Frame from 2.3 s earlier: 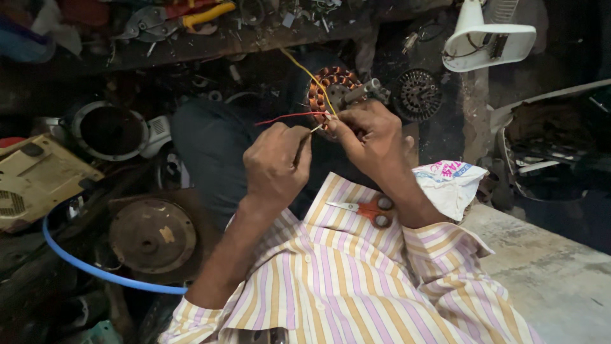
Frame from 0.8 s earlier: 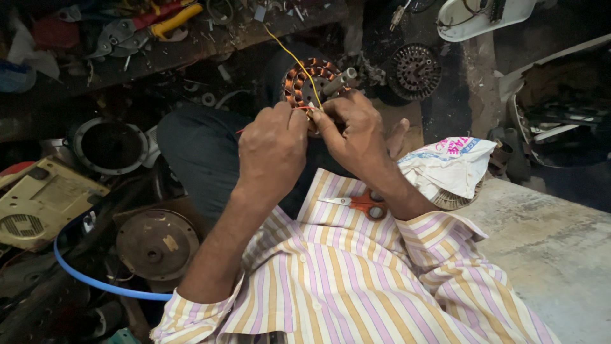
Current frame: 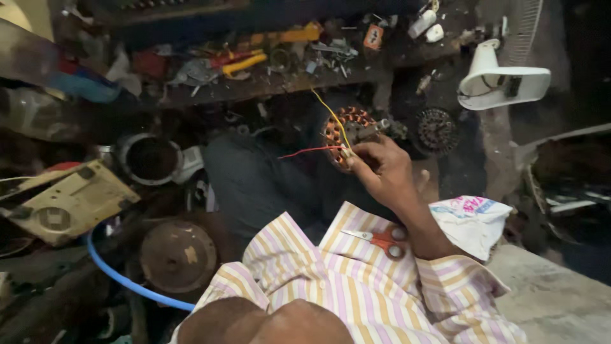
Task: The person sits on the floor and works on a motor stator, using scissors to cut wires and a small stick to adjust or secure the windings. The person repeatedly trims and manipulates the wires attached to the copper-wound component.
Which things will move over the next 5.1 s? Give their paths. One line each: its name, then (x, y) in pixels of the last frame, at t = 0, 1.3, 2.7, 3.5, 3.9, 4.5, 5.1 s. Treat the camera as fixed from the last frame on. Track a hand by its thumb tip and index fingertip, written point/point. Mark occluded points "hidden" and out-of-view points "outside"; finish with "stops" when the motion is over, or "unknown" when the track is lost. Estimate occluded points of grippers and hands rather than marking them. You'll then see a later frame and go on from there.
left hand: outside (339, 164)/(336, 166) (340, 164)/(342, 159) (324, 172)/(327, 159) (329, 171)/(332, 160) (325, 176)/(314, 145) (329, 175)/(307, 144)
right hand: (353, 160)/(355, 149) (353, 158)/(357, 151) (353, 166)/(356, 154) (341, 173)/(345, 161) (340, 175)/(346, 159) (343, 182)/(349, 159) (342, 182)/(349, 159)

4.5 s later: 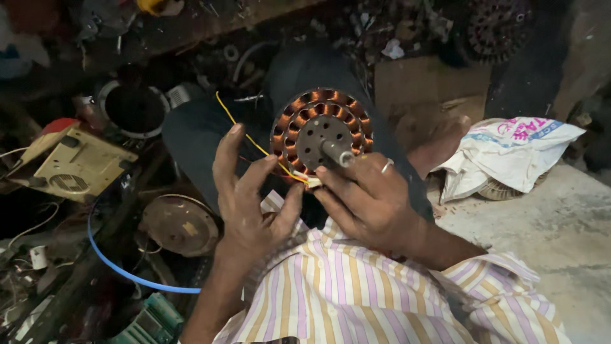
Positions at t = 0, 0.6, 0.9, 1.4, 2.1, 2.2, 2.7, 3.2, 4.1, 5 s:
copper-wound motor stator with red and yellow leads: (322, 140) (321, 139) (320, 141) (321, 140) (317, 128) (317, 130) (335, 126) (323, 146) (330, 120) (329, 119)
orange-handled scissors: (375, 253) (375, 253) (375, 253) (375, 253) (370, 253) (370, 253) (341, 239) (322, 221) (283, 184) (282, 192)
left hand: (296, 182)/(268, 157) (300, 184)/(256, 161) (295, 181)/(255, 164) (294, 191)/(251, 170) (353, 259)/(351, 251) (352, 259)/(350, 248) (315, 251)/(333, 238) (316, 174)/(316, 167) (294, 179)/(282, 172) (297, 187)/(277, 183)
right hand: (319, 193)/(322, 168) (318, 193)/(322, 168) (319, 194)/(323, 167) (319, 190)/(322, 170) (313, 173)/(318, 159) (315, 175)/(316, 160) (325, 167)/(334, 158) (323, 190)/(326, 172) (331, 166)/(330, 152) (332, 168)/(331, 151)

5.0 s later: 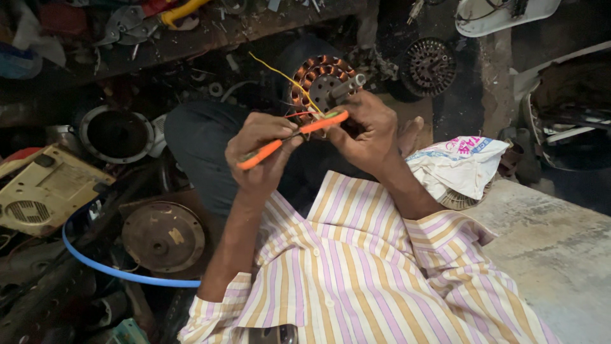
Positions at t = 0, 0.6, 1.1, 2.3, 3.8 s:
orange-handled scissors: (293, 136) (299, 133) (297, 136) (287, 95) outside
left hand: (303, 138)/(287, 131) (308, 135)/(296, 128) (305, 138)/(294, 133) (285, 110)/(274, 98) outside
right hand: (331, 126)/(330, 110) (331, 124)/(327, 111) (329, 125)/(329, 111) (328, 139)/(334, 117) (359, 99)/(374, 76)

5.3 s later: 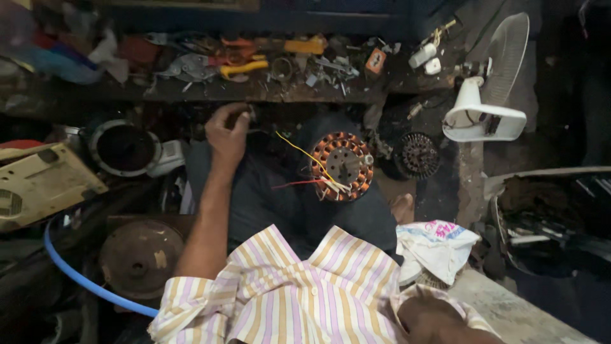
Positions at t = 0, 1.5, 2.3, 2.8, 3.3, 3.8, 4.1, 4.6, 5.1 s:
small thin wooden stick: hidden hidden hidden (337, 238) (340, 232) (334, 202) stops
left hand: (244, 115)/(242, 107) (250, 122)/(246, 113) (341, 246)/(350, 231) (342, 242)/(341, 229) (332, 234)/(333, 225) (330, 206)/(325, 205) (329, 206)/(326, 204) (328, 209)/(325, 210) (326, 205)/(322, 212)
right hand: (380, 285)/(380, 262) (353, 77)/(352, 71) (350, 243)/(349, 241) (344, 236)/(336, 232) (349, 230)/(347, 230) (384, 205)/(390, 197) (383, 207)/(389, 200) (381, 207)/(386, 201) (378, 206)/(383, 201)

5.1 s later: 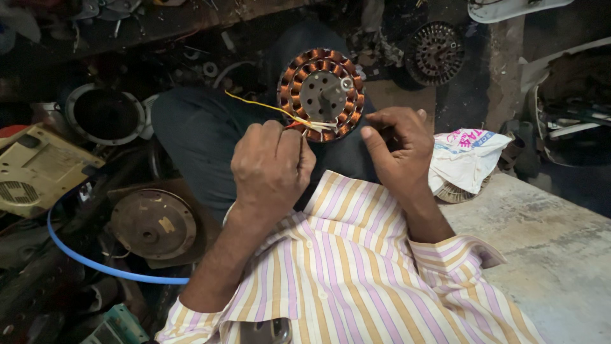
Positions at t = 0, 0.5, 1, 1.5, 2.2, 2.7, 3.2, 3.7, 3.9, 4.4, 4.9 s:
small thin wooden stick: (305, 134) (307, 133) (298, 137) (306, 131) hidden hidden hidden hidden hidden hidden (303, 146)
left hand: (298, 138)/(293, 148) (308, 140)/(298, 143) (295, 141)/(287, 138) (303, 137)/(293, 136) (311, 131)/(303, 137) (307, 146)/(303, 142) (308, 144)/(302, 138) (303, 146)/(296, 144) (304, 143)/(298, 142) (304, 146)/(297, 144) (299, 151)/(293, 150)
right hand: (366, 128)/(372, 121) (318, 135)/(322, 115) (326, 129)/(331, 116) (327, 126)/(333, 115) (325, 126)/(331, 115) (321, 146)/(325, 132) (324, 160)/(313, 125) (329, 156)/(319, 123) (327, 155)/(318, 120) (335, 164)/(313, 130) (340, 139)/(320, 120)

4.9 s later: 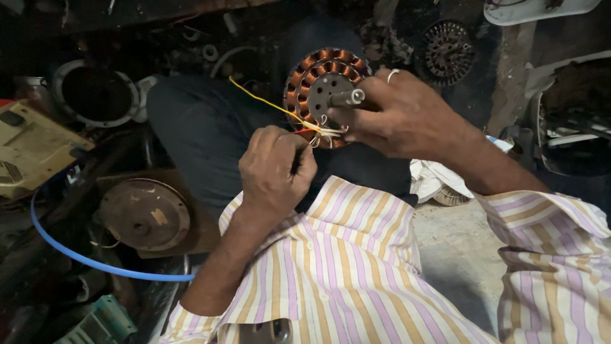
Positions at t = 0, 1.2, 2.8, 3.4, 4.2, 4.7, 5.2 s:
left hand: (307, 147)/(301, 146) (294, 153)/(287, 152) outside (291, 145)/(298, 128) (294, 138)/(307, 105) (298, 142)/(311, 114) (306, 142)/(317, 115)
right hand: (350, 137)/(331, 116) (352, 129)/(345, 112) (362, 117)/(351, 108) (346, 128)/(316, 110) (351, 127)/(340, 115) (352, 119)/(341, 107) (341, 137)/(342, 120)

